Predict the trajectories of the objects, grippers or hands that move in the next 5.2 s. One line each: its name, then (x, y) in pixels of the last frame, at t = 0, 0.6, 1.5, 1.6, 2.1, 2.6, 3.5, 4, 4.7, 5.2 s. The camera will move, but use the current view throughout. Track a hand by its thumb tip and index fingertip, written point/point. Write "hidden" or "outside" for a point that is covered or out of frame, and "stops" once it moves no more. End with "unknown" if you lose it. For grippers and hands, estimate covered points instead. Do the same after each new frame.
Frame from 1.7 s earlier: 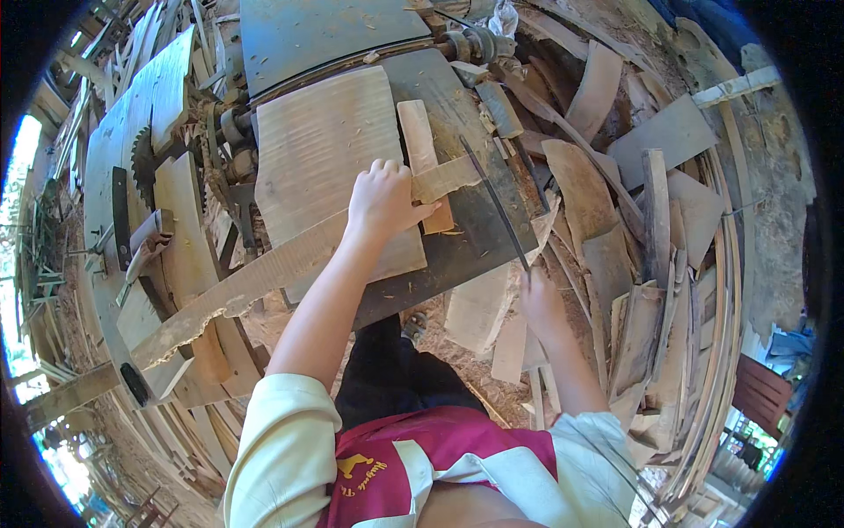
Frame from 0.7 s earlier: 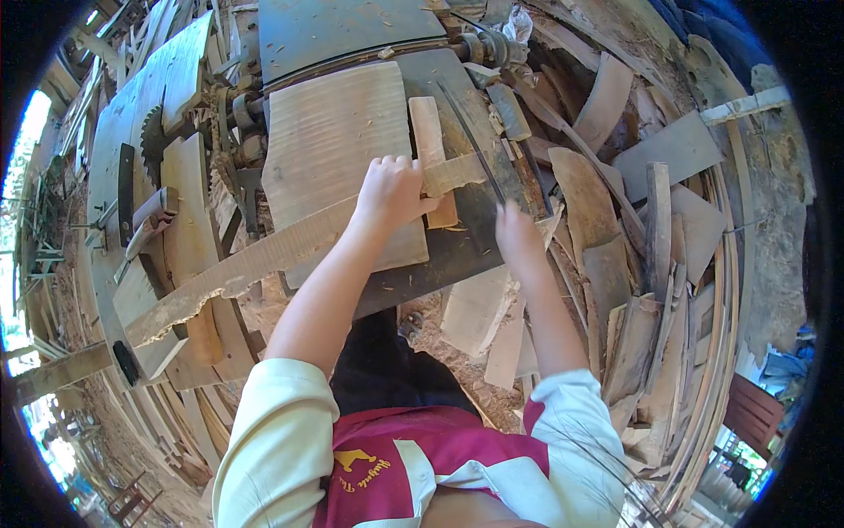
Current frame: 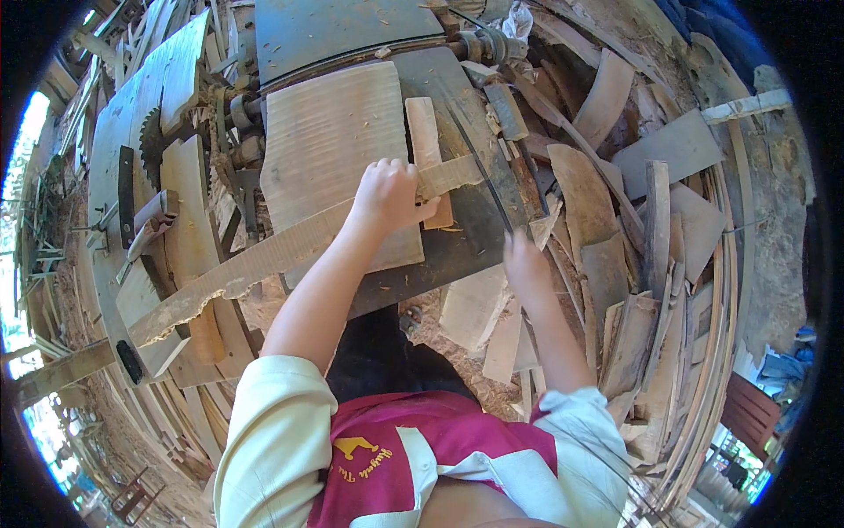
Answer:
long rough-edged wooden strip: (297, 244) (298, 243) (295, 239) (296, 240) (298, 237) (298, 235) (294, 234) (295, 228) stops
long metal file: (483, 170) (484, 181) (461, 137) (476, 169) (461, 132) (474, 160) (474, 165) (502, 182) (508, 174) (477, 149)
left hand: (436, 202)/(404, 184) (430, 201)/(401, 185) (428, 195)/(400, 181) (429, 195)/(400, 181) (428, 196)/(399, 180) (431, 196)/(402, 179) (428, 190)/(398, 173) stops
right hand: (506, 238)/(513, 245) (506, 243)/(512, 248) (487, 204)/(495, 213) (498, 231)/(505, 237) (485, 202)/(491, 209) (499, 225)/(506, 230) (505, 234)/(512, 236) (539, 250)/(546, 255) (554, 231)/(563, 241) (518, 203)/(521, 209)

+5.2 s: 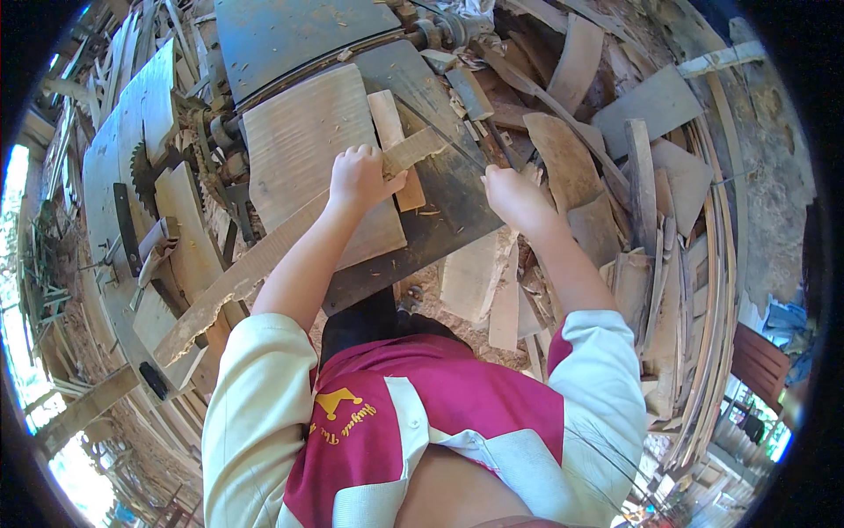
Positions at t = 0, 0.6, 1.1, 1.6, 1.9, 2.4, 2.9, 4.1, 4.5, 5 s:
long metal file: (442, 133) (455, 148) (489, 168) (433, 124) (450, 144) (439, 129) (448, 140) (431, 123) (425, 132) (429, 138)
left hand: (402, 175)/(374, 166) (405, 177)/(377, 165) (402, 178)/(376, 165) (403, 175)/(376, 164) (411, 181)/(382, 171) (410, 181)/(384, 169) (407, 180)/(381, 168) (403, 176)/(372, 165) (405, 189)/(366, 175) (419, 171)/(383, 158)
right hand: (488, 179)/(493, 184) (500, 199)/(508, 204) (539, 223)/(547, 227) (471, 167)/(477, 173) (490, 199)/(494, 201) (481, 184)/(487, 188) (484, 197)/(489, 200) (462, 177)/(469, 183) (455, 184)/(462, 191) (460, 196)/(468, 202)

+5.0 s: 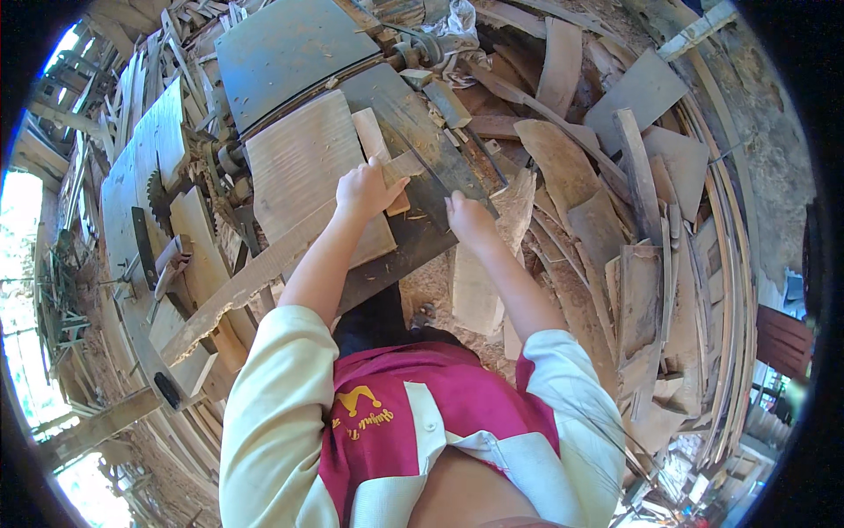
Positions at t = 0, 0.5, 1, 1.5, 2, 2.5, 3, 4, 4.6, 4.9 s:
long metal file: (413, 150) (412, 150) (428, 169) (445, 189) (452, 200) (425, 165) (417, 155) (409, 144) (431, 161) (429, 164)
right hand: (447, 202)/(456, 207) (446, 196)/(454, 202) (461, 218)/(470, 221) (475, 239)/(482, 241) (482, 252)/(489, 252) (456, 216)/(464, 220) (458, 205)/(461, 207) (445, 184)/(454, 192) (473, 216)/(481, 219) (469, 212)/(478, 216)

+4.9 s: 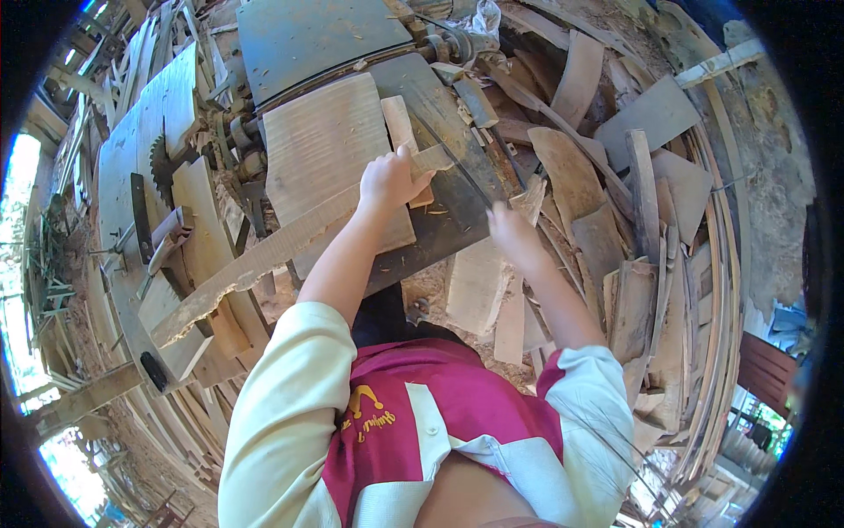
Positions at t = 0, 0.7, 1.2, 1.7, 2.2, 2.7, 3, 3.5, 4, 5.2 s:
long metal file: (454, 160) (445, 150) (462, 172) (457, 167) (436, 135) (475, 198) (440, 148) (475, 201) (443, 152) (464, 190)
right hand: (489, 213)/(497, 218) (478, 203)/(485, 206) (494, 225)/(502, 228) (488, 224)/(496, 227) (465, 189)/(474, 195) (502, 258)/(508, 259) (468, 200)/(477, 204) (501, 257)/(508, 259) (468, 203)/(474, 206) (485, 247)/(493, 250)

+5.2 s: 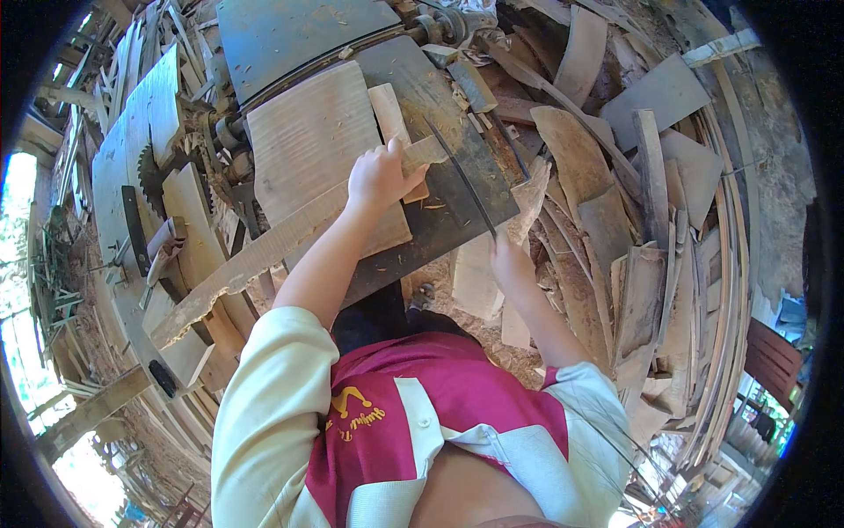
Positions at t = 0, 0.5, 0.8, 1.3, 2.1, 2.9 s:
long rough-edged wooden strip: (290, 232) (288, 232) (289, 234) (286, 232) (288, 232) (274, 222)
long metal file: (466, 178) (469, 179) (451, 147) (477, 190) (501, 208) (531, 178)
left hand: (425, 169)/(394, 155) (426, 167)/(394, 154) (428, 169)/(397, 156) (426, 169)/(395, 156) (429, 171)/(394, 154) (355, 187)/(349, 178)
right hand: (488, 238)/(497, 241) (491, 241)/(499, 244) (476, 208)/(486, 213) (500, 254)/(508, 254) (524, 272)/(533, 274) (538, 263)/(541, 268)

